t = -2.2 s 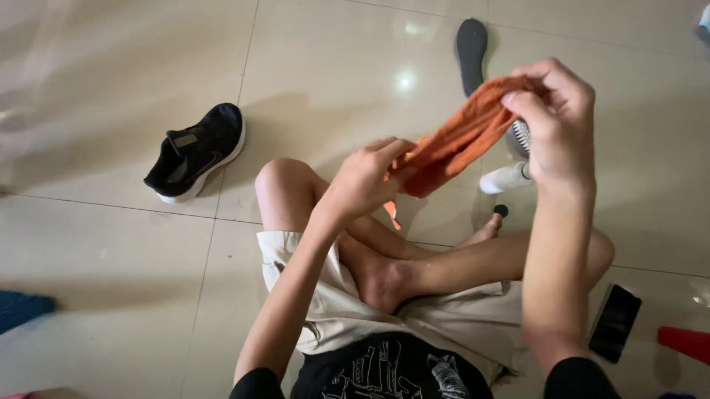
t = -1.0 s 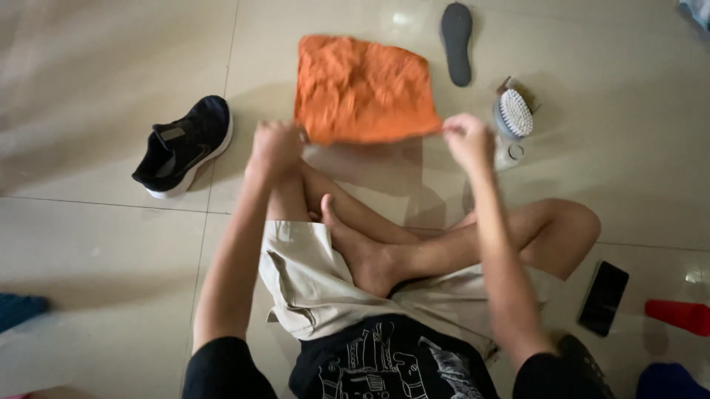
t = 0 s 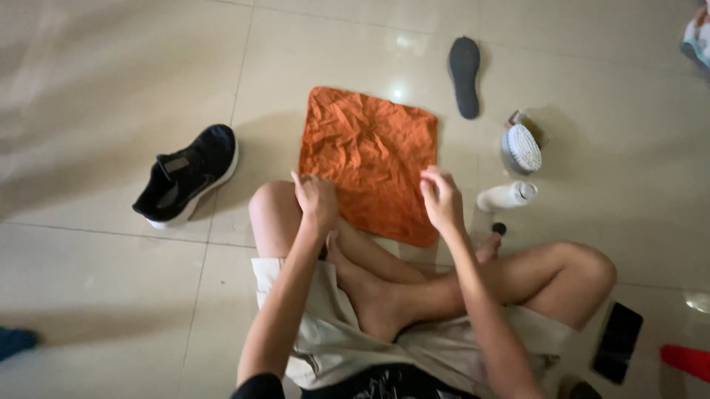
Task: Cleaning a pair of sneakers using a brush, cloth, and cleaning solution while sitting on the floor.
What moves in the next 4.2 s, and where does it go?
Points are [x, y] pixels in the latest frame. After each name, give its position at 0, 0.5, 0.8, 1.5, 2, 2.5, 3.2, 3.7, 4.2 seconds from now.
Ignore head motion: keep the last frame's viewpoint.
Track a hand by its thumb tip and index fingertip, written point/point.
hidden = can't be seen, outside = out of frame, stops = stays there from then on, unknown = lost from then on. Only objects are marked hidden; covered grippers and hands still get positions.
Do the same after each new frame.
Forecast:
orange cloth: [369, 164] [376, 152] [379, 149] [384, 154] stops
black sneaker with white sole: [188, 175] [188, 175] [188, 175] [188, 175] [192, 172] [238, 135] [381, 167] [388, 185] [386, 187]
white bottle of cleaning solution: [506, 196] [506, 196] [506, 196] [506, 196] [505, 197] [518, 194] [513, 202] [518, 199] [520, 202]
left hand: [322, 193]/[321, 191] [328, 193]/[332, 185] [332, 198]/[335, 179] [245, 183]/[251, 154] [186, 173]/[145, 164] [204, 129]/[190, 131] [374, 148]/[365, 146] [399, 203]/[381, 191] [402, 203]/[386, 188]
right hand: [423, 180]/[422, 173] [406, 137]/[417, 117] [412, 131]/[421, 111] [527, 175]/[518, 179] [489, 201]/[525, 178] [512, 190]/[535, 180] [496, 194]/[542, 178] [510, 193]/[530, 182] [509, 198]/[530, 187]

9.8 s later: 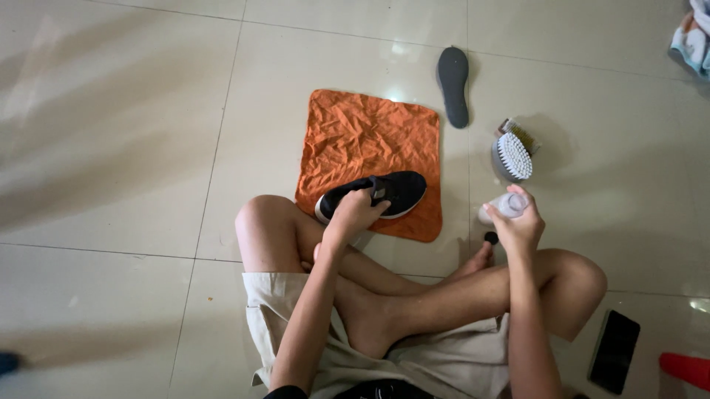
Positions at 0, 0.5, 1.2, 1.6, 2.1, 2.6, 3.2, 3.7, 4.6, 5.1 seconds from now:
black sneaker with white sole: [372, 196] [372, 196] [376, 195] [375, 190] [364, 181] stops
white bottle of cleaning solution: [504, 206] [496, 210] [481, 209] [483, 206] [517, 182] [496, 180] stops
oval scrub brush with white bristles: [511, 157] [511, 157] [511, 157] [511, 157] [511, 157] [511, 157] [522, 159] [574, 171] [448, 168] [449, 173]
left hand: [391, 207]/[374, 203] [392, 198]/[381, 202] [392, 206]/[386, 199] [384, 200]/[378, 200] [377, 187]/[358, 174] [380, 190]/[365, 185] stops
right hand: [487, 208]/[513, 189] [481, 212]/[513, 201] [467, 212]/[500, 193] [467, 213]/[492, 204] [498, 186]/[530, 171] [512, 185]/[550, 169] [520, 169]/[549, 163] [559, 197]/[600, 195] [442, 207]/[457, 181] [443, 197]/[445, 164]

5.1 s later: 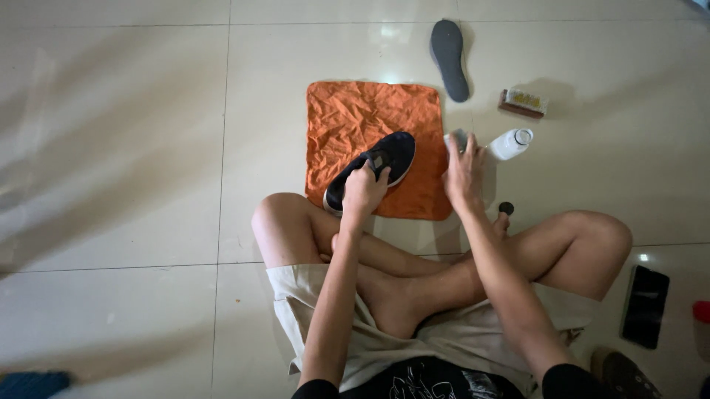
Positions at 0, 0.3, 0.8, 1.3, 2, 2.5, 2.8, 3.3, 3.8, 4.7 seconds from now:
white bottle of cleaning solution: [509, 144] [509, 144] [509, 144] [518, 157] [517, 157] [516, 155] stops
oval scrub brush with white bristles: [456, 145] [448, 160] stops
right hand: [453, 171]/[450, 137] [445, 164]/[463, 141] [480, 160]/[535, 159] [496, 159]/[516, 144] [492, 158]/[516, 139] stops

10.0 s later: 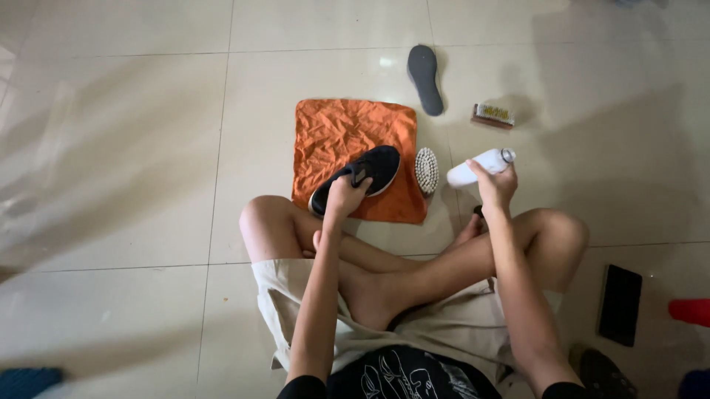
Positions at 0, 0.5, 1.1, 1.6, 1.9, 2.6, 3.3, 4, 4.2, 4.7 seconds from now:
black sneaker with white sole: [356, 180] [341, 151] stops
white bottle of cleaning solution: [480, 166] [482, 161] [469, 156] [478, 153] [473, 153] [452, 150] stops
left hand: [369, 179]/[360, 184] [350, 153]/[343, 157] [353, 161]/[347, 166] [351, 158]/[347, 156] [349, 155]/[344, 154] stops
right hand: [467, 163]/[491, 156] [462, 165]/[485, 148] [454, 160]/[476, 140] [463, 159]/[482, 138] [462, 156]/[481, 140] [450, 158]/[452, 136] [452, 162]/[440, 140] [452, 162]/[444, 129] stops

